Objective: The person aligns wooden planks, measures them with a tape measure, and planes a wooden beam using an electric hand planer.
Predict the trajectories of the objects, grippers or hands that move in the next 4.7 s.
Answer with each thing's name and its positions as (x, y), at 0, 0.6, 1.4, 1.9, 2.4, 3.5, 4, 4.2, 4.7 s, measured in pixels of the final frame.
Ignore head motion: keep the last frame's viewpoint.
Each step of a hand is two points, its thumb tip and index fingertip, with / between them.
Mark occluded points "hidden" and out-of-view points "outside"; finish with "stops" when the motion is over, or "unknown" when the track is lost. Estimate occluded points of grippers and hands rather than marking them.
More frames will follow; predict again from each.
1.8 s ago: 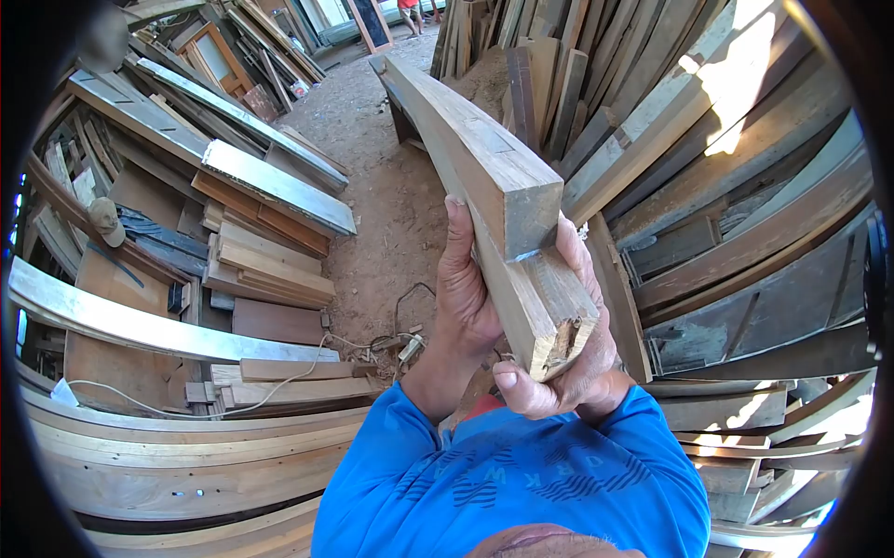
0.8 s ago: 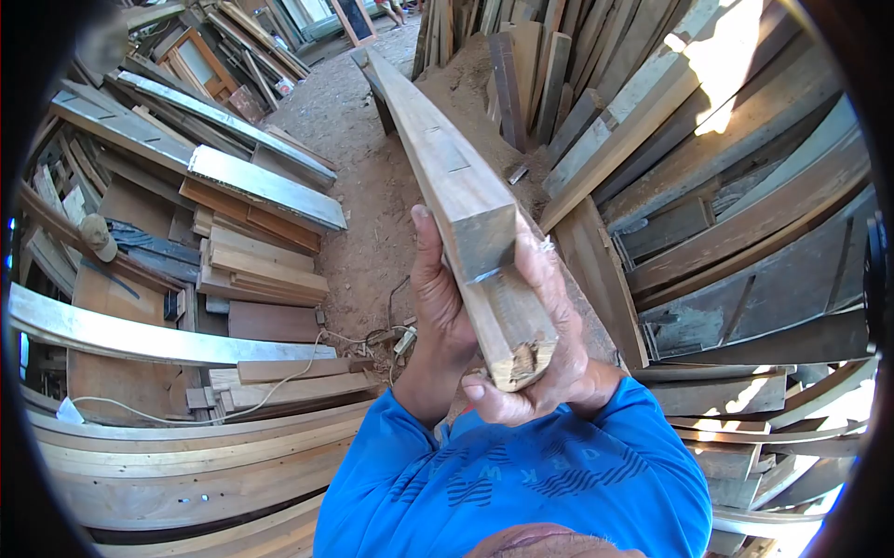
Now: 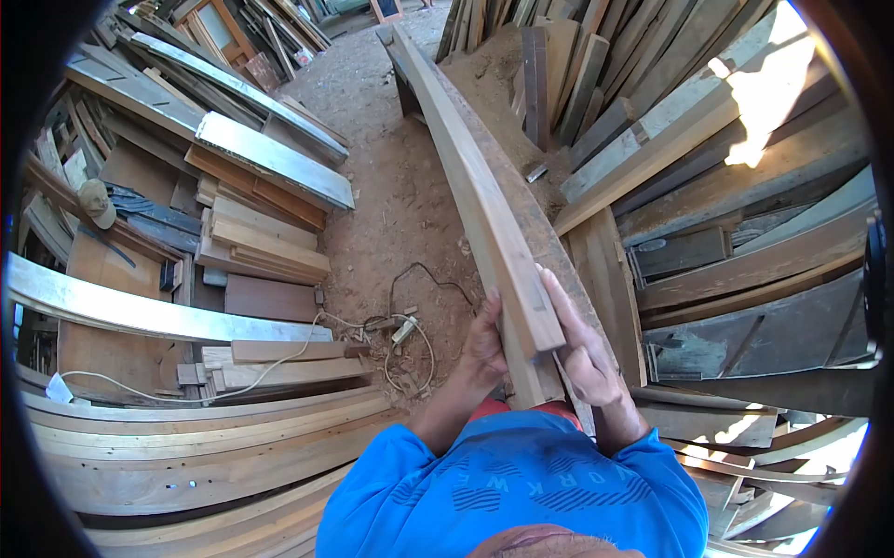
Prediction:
pair of long wooden planks: (482, 209) (472, 239) (492, 249) (492, 249) (483, 256) (419, 237) (413, 243) (417, 236) (424, 259)
yellow and black tape measure: hidden (613, 395) (613, 395) (613, 395) (613, 395) (607, 393) (573, 342) (540, 335) (477, 359)
left hand: (487, 292)/(525, 280) (521, 372)/(515, 362) (537, 391)/(517, 367) (544, 382)/(525, 364) (519, 380)/(515, 375) (431, 395)/(463, 409) (421, 378)/(444, 366) (440, 378)/(427, 343) (423, 351)/(452, 352)
right hand: (560, 360)/(550, 276) (535, 371)/(535, 371) (528, 372)/(516, 373) (534, 369)/(518, 374) (540, 371)/(537, 375) (598, 400)/(619, 373) (585, 333)/(568, 342) (557, 313)/(529, 325) (475, 372)/(477, 337)

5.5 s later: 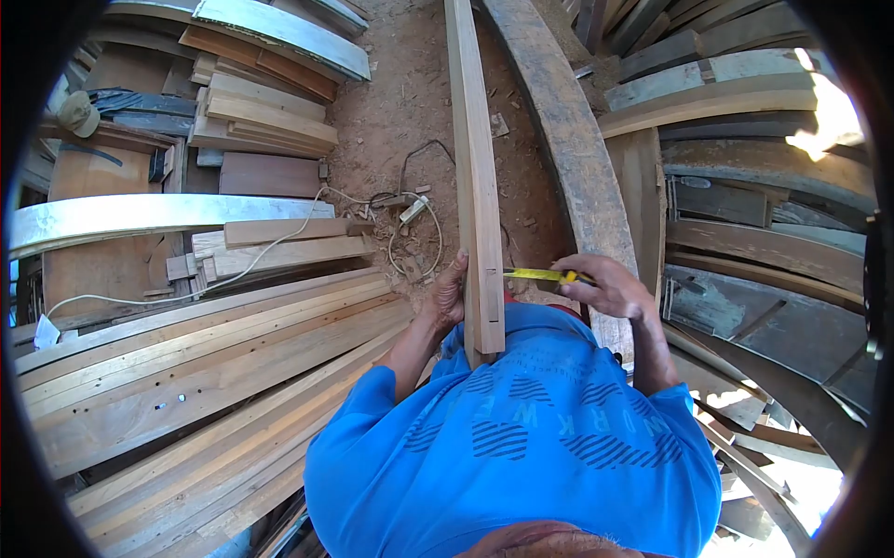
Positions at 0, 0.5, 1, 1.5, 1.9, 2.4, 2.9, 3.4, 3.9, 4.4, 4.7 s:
pair of long wooden planks: (474, 153) (469, 156) (469, 160) (472, 153) (490, 152) (505, 133) (507, 115) (507, 115) (509, 121) (513, 174) (514, 180)
yellow and black tape measure: (570, 278) (553, 233) (554, 234) (562, 245) (545, 301) (550, 311) (579, 291) (606, 294) (631, 297) stops
left hand: (457, 247)/(488, 255) (451, 244)/(486, 257) (450, 243)/(486, 255) (459, 273)/(491, 268) (493, 276)/(493, 261) (520, 297)/(509, 287) (529, 301)/(521, 296) stops
right hand: (564, 286)/(558, 266) (544, 244)/(540, 219) (545, 244)/(541, 218) (565, 245)/(548, 219) (528, 293)/(524, 288) (534, 306)/(538, 297) (567, 292)/(572, 287) (617, 294)/(634, 277) (534, 310)/(544, 299) (537, 308)/(547, 316) (539, 308)/(544, 316)

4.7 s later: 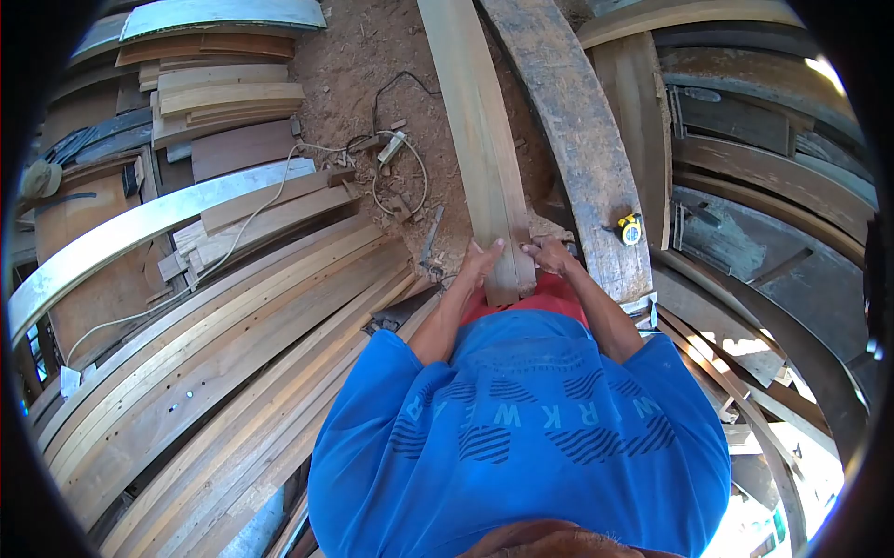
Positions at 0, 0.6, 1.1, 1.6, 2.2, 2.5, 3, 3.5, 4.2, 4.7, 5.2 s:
pair of long wooden planks: (475, 105) (477, 106) (494, 111) (477, 81) (443, 61) (440, 52) (410, 49) (382, 23) (387, 20) (398, 4) outside
left hand: (504, 241)/(496, 233) (506, 237)/(497, 234) (514, 232)/(504, 231) (518, 245)/(506, 234) (481, 253)/(460, 247) (480, 252)/(461, 246) (442, 255)/(419, 253) (411, 257)/(389, 252) (404, 259)/(384, 250) (405, 255)/(388, 249) (360, 99)/(357, 119)
right hand: (521, 246)/(530, 254) (526, 249)/(537, 256) (580, 228)/(589, 223) (614, 230)/(637, 206) (613, 228)/(637, 208) (609, 220)/(633, 199) (451, 235)/(468, 219) (492, 158)/(500, 165) (454, 98)/(459, 111) (410, 14)/(394, 32) (393, 26)/(397, 47)

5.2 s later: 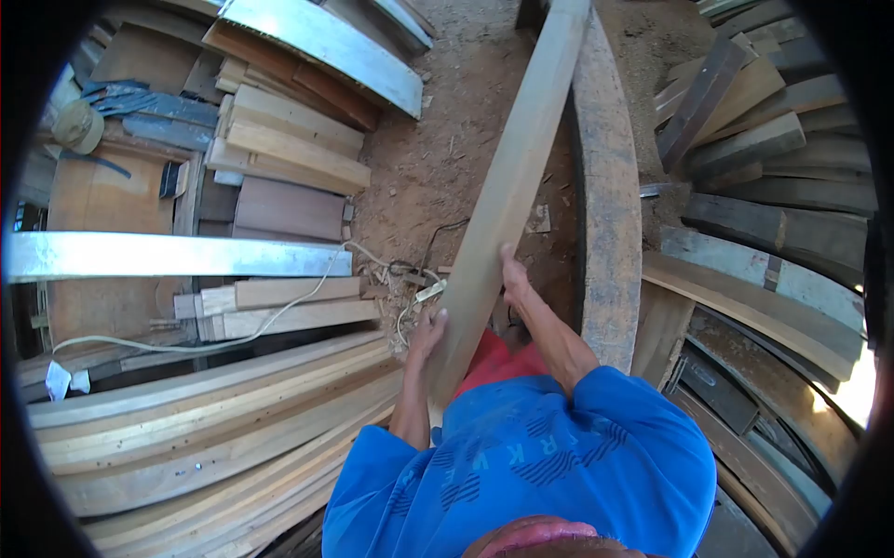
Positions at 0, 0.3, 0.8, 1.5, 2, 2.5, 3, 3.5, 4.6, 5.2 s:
pair of long wooden planks: (514, 174) (514, 160) (497, 129) (534, 103) (575, 82) (668, 30) (744, 56) (776, 124) (694, 385) (632, 253)
left hand: (447, 320)/(434, 325) (440, 291)/(435, 304) (424, 226)/(423, 244) (439, 289)/(431, 291) (453, 274)/(440, 260) (505, 169)/(497, 166) (585, 78)/(579, 89) (592, 65)/(585, 88) (606, 162)/(586, 154) (629, 111)/(611, 90)
right hand: (504, 246)/(495, 259) (489, 250)/(487, 262) (451, 248)/(455, 261) (528, 119)/(528, 129) (570, 98)/(564, 105) (669, 51)/(655, 51) (707, 70)/(694, 70) (763, 105)/(750, 92) (708, 417)/(711, 407) (630, 332)/(627, 325)

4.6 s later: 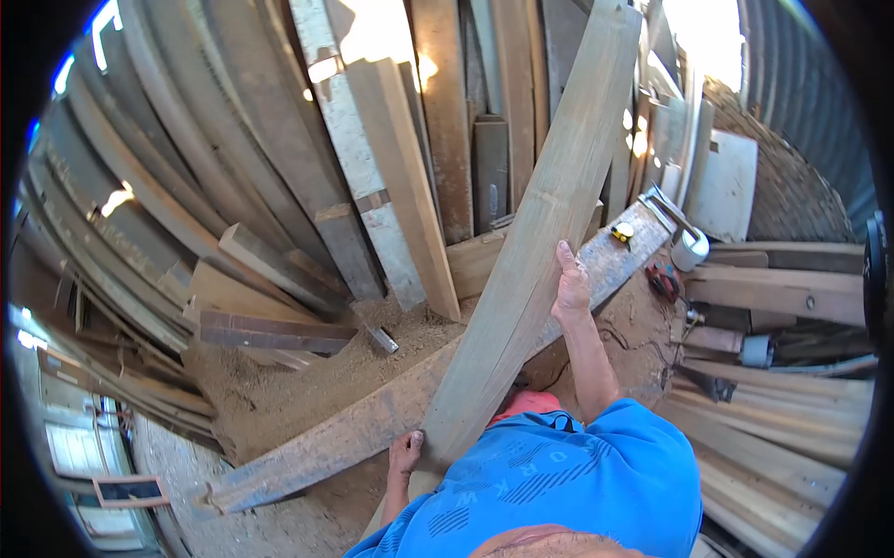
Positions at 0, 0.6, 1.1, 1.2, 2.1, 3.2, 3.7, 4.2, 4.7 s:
pair of long wooden planks: (538, 258) (483, 373) (398, 437) (400, 439) (448, 411) (474, 386) (507, 356) (533, 349) (540, 354)
left hand: (420, 433)/(418, 442) (356, 426)/(345, 444) (349, 409)/(351, 416) (352, 410)/(355, 417) (367, 439)/(356, 416) (480, 417)/(473, 379) (530, 377)/(523, 344) (523, 381)/(517, 346) (540, 368)/(516, 341)
right hand: (562, 243)/(548, 238) (535, 338)/(527, 336) (527, 367)/(514, 367) (530, 365)/(520, 365) (507, 371)/(498, 379) (513, 390)/(511, 400) (663, 337)/(660, 345) (629, 238)/(634, 222) (626, 228)/(622, 218)

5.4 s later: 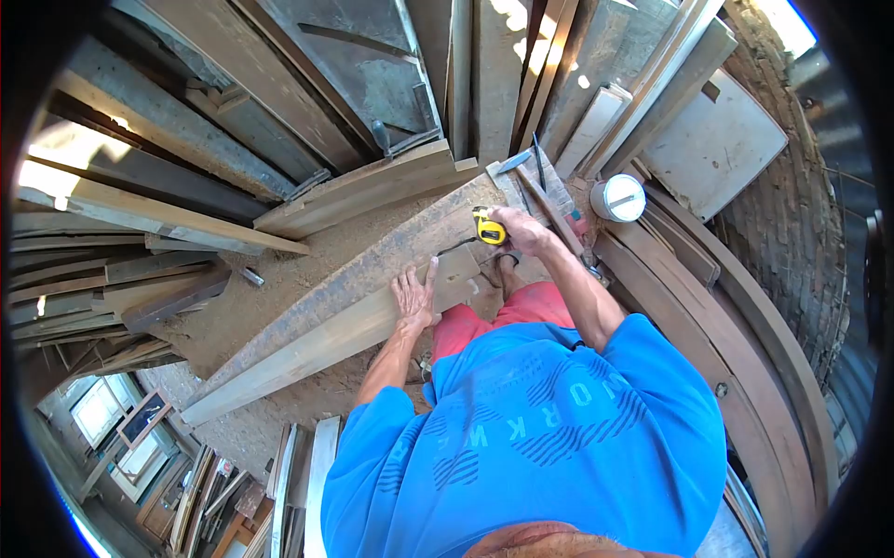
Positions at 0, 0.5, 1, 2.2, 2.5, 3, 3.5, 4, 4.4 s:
yellow and black tape measure: (489, 227) (578, 214) hidden hidden (545, 224) (480, 306) (447, 371) (485, 395) (500, 392)
wooden-handled hammer: (546, 202) (546, 202) (546, 202) (543, 230) (531, 236) (473, 328) (457, 387) (498, 397) (511, 390)
dark blue pen: (539, 165) (539, 165) (539, 165) (546, 191) (539, 198) hidden hidden hidden hidden
left hand: (436, 318)/(432, 258) (451, 280)/(441, 238) (550, 232)/(528, 194) (530, 185)/(523, 195) (520, 195)/(516, 202) (463, 295)/(467, 292) (430, 375)/(432, 371) (480, 395)/(483, 397) (497, 388)/(504, 394)
right hand: (492, 214)/(484, 222) (570, 196)/(573, 197) (535, 175)/(545, 165) (533, 197)/(526, 192) (527, 205)/(522, 207) (473, 311)/(472, 298) (431, 374)/(436, 359) (459, 386)/(466, 375) (459, 338)/(465, 329)

